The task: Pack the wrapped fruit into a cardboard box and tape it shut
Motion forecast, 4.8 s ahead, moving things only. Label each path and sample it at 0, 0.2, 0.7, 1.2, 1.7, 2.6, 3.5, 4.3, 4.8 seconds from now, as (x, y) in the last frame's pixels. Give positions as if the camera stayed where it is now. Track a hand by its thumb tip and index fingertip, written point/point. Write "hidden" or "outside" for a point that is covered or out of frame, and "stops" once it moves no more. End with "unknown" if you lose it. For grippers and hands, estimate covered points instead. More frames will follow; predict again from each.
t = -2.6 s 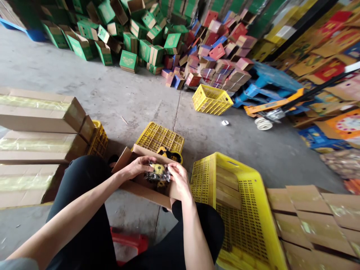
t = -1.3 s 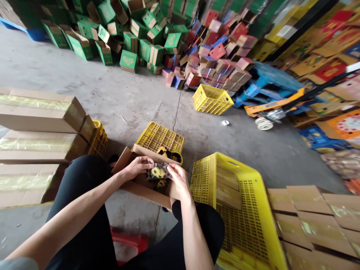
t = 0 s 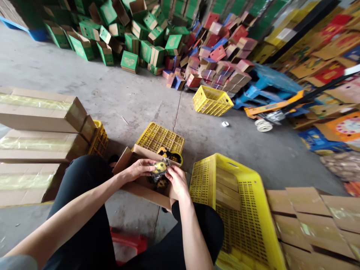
left hand: (155, 168)/(157, 164) (154, 165)/(155, 162) (155, 163)/(156, 164) (153, 161)/(154, 162) (156, 168)/(158, 167) (154, 160)/(156, 162) (155, 167)/(156, 163) (154, 159)/(155, 162) (155, 167)/(156, 164)

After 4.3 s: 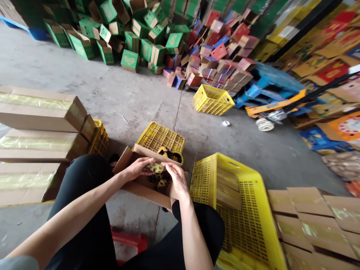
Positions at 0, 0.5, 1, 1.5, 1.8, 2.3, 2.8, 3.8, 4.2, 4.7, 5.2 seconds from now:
left hand: (154, 158)/(156, 162) (155, 166)/(157, 164) (155, 173)/(158, 163) (157, 173)/(160, 166) (157, 176)/(160, 168) (157, 176)/(159, 167) (157, 174)/(158, 166) (156, 169)/(158, 167) (157, 170)/(155, 169) (157, 167)/(154, 168) (157, 166)/(154, 168)

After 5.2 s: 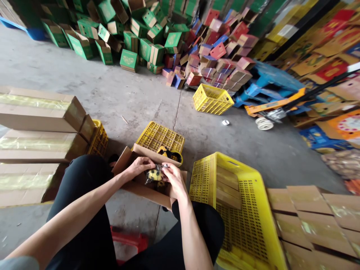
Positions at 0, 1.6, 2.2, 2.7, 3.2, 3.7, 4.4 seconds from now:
green fruit in clear wrapper: hidden hidden (152, 171) (157, 171) (157, 164) (152, 181) (146, 196)
right hand: (162, 167)/(162, 164) (162, 171)/(160, 169) (159, 170)/(157, 163) (164, 165)/(163, 165) (167, 164)/(167, 163) (165, 184)/(167, 179) (162, 201)/(166, 192)

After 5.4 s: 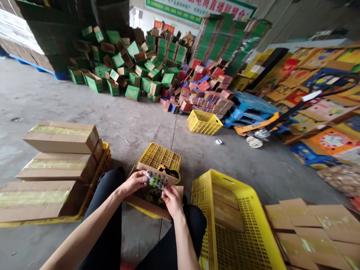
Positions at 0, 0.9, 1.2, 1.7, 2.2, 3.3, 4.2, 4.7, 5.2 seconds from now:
right hand: (164, 188)/(167, 183) (168, 181)/(168, 179) (166, 181)/(167, 181) (168, 181)/(168, 181) (166, 184)/(166, 181) (166, 184)/(166, 179) (165, 183)/(166, 176) (160, 184)/(160, 178) (159, 187)/(162, 178)

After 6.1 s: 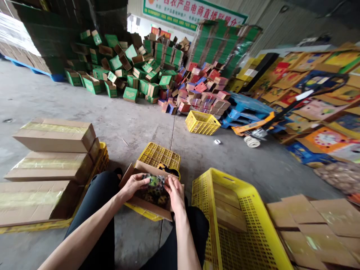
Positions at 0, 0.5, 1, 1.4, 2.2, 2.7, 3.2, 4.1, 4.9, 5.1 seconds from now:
left hand: (150, 179)/(151, 177) (149, 178)/(152, 175) (151, 183)/(153, 177) (151, 183)/(151, 178) (152, 187)/(152, 171) (150, 179)/(151, 179) (151, 182)/(153, 178) (152, 183)/(153, 178) (155, 189)/(159, 179) (155, 187)/(159, 181)
right hand: (169, 178)/(167, 176) (160, 183)/(161, 176) (157, 187)/(159, 175) (157, 185)/(158, 175) (158, 185)/(159, 176) (155, 187)/(157, 177) (162, 182)/(163, 174) (155, 187)/(155, 178) (155, 186)/(158, 175) (156, 185)/(158, 175)

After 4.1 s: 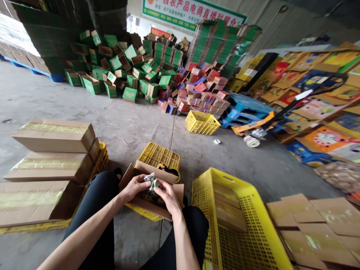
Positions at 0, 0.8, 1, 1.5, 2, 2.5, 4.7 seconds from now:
left hand: (151, 183)/(153, 178) (154, 189)/(159, 179) (154, 187)/(159, 181) (155, 194)/(155, 189) (154, 189)/(156, 181) (152, 182)/(155, 185) (149, 179)/(149, 174)
right hand: (155, 187)/(155, 178) (155, 186)/(157, 175) (156, 185)/(158, 174) (159, 182)/(158, 181) (164, 180)/(163, 179) (165, 179)/(163, 179) (160, 189)/(164, 172)

